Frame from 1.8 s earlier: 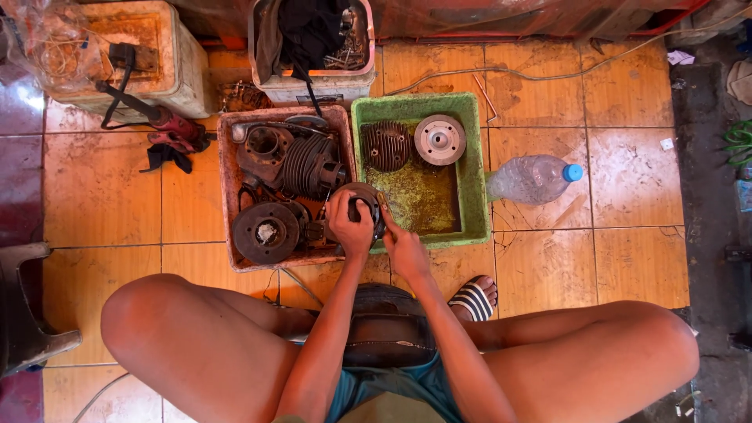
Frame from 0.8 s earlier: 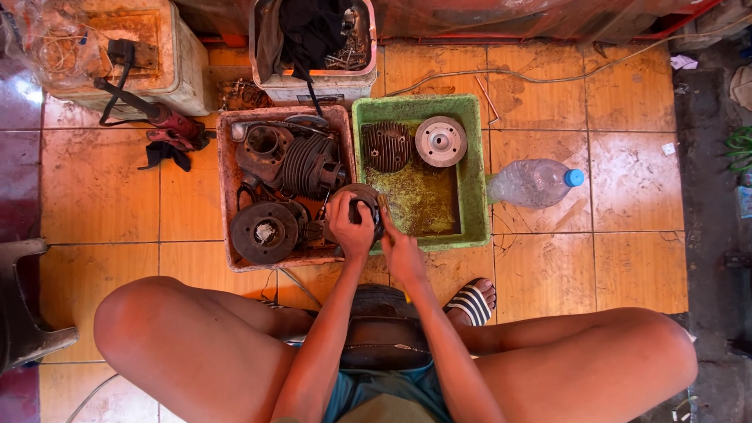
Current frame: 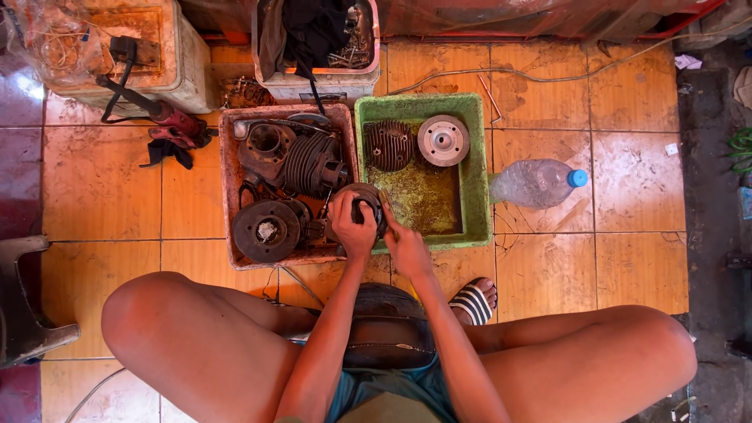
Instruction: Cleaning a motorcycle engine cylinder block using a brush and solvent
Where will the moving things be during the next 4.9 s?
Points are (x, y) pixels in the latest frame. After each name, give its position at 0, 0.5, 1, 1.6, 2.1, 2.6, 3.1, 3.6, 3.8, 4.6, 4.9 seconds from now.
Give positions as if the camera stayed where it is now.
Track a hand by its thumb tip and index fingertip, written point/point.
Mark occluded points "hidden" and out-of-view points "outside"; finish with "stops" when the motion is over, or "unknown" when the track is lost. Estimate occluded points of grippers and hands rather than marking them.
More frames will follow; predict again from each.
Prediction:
left hand: (359, 202)/(358, 193) (357, 202)/(356, 194) (357, 202)/(356, 193) (356, 202)/(356, 194) (359, 200)/(355, 193) (377, 208)/(356, 193) (375, 211)/(352, 194) (380, 206)/(354, 194) (382, 205)/(355, 194) (384, 205)/(373, 187) (384, 203)/(371, 191)
right hand: (389, 236)/(385, 212) (386, 234)/(383, 211) (388, 236)/(382, 213) (391, 250)/(388, 226) (391, 248)/(387, 224) (398, 238)/(405, 216) (393, 242)/(402, 219) (395, 240)/(403, 218) (398, 240)/(403, 217) (400, 239)/(397, 243) (399, 223)/(394, 239)

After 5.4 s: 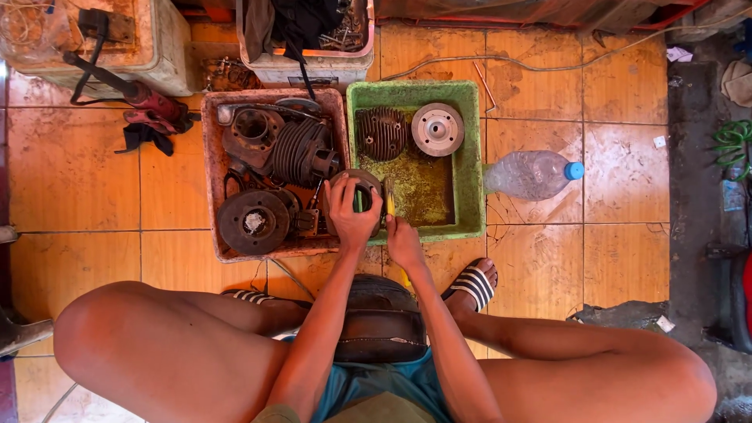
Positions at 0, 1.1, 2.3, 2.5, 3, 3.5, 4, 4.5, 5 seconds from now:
right hand: (389, 215)/(389, 228) (388, 233)/(386, 255) (382, 215)/(382, 243) (387, 221)/(386, 249) (382, 215)/(383, 244) (381, 204)/(382, 234) (380, 201)/(380, 231) (382, 198)/(382, 228) (386, 205)/(387, 233)

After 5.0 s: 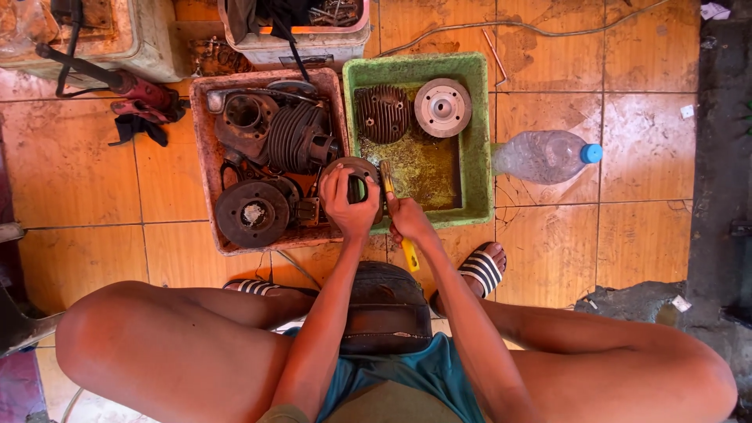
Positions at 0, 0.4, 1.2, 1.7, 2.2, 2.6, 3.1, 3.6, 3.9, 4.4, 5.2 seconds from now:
right hand: (388, 194)/(390, 223) (392, 197)/(396, 227) (386, 222)/(390, 254) (389, 220)/(389, 252) (385, 213)/(386, 248) (384, 220)/(386, 253) (403, 179)/(398, 206) (404, 211)/(403, 237) (400, 222)/(400, 249) (400, 230)/(408, 260) (394, 192)/(399, 221)

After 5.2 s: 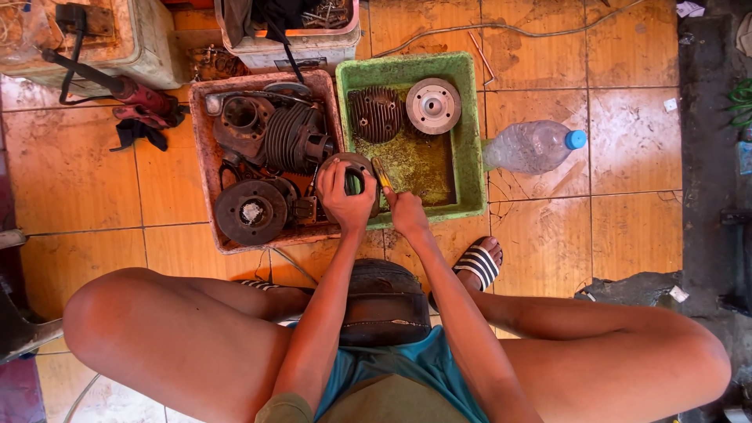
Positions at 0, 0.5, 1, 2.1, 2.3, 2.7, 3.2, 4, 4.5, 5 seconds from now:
left hand: (363, 173)/(349, 163) (362, 173)/(347, 163) (366, 170)/(350, 163) (375, 194)/(358, 167) (374, 194)/(356, 168) (364, 191)/(348, 165) (375, 190)/(355, 167) (371, 189)/(352, 168) stops
right hand: (388, 186)/(394, 215) (382, 192)/(385, 221) (386, 208)/(383, 234) (369, 215)/(390, 223) (390, 207)/(416, 209) (385, 205)/(417, 198) (381, 212)/(409, 220) (392, 206)/(417, 202) (379, 207)/(399, 206) (374, 204)/(394, 198)

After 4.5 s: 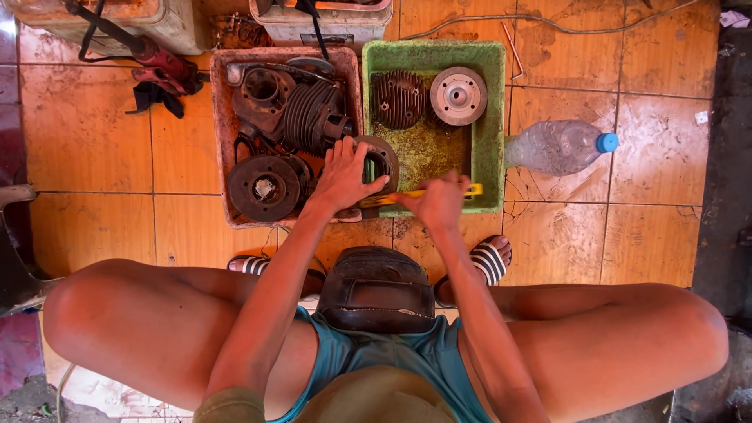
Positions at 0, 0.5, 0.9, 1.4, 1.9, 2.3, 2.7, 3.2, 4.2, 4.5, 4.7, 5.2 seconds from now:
right hand: (396, 197)/(417, 198) (391, 193)/(412, 189) (389, 195)/(410, 190) (393, 196)/(417, 200) (402, 192)/(427, 201) (397, 201)/(420, 205) (403, 194)/(427, 194) (415, 194)/(438, 197) (405, 203)/(402, 205) (396, 194)/(382, 209) (394, 195)/(379, 212) (390, 206)/(375, 225)

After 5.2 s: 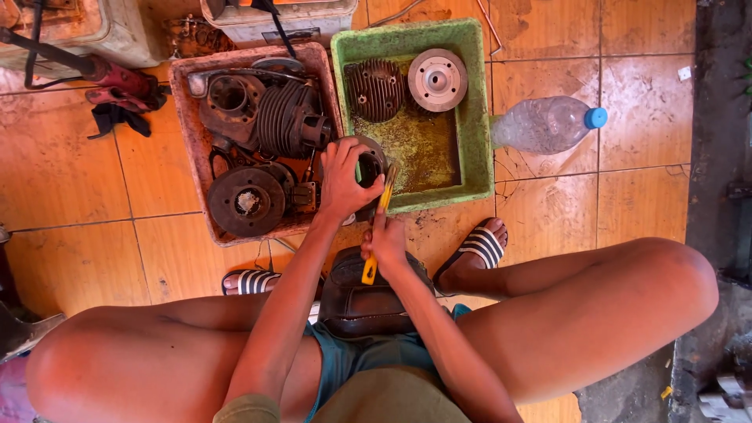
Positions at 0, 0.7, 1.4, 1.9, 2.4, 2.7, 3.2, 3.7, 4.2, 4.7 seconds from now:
right hand: (381, 207)/(368, 229) (386, 190)/(376, 207) (384, 186)/(376, 201) (397, 185)/(386, 196) (383, 188)/(370, 204) (385, 203)/(378, 220) (410, 193)/(404, 214) (402, 210)/(410, 209) (412, 213)/(413, 213) (414, 208)/(421, 209)

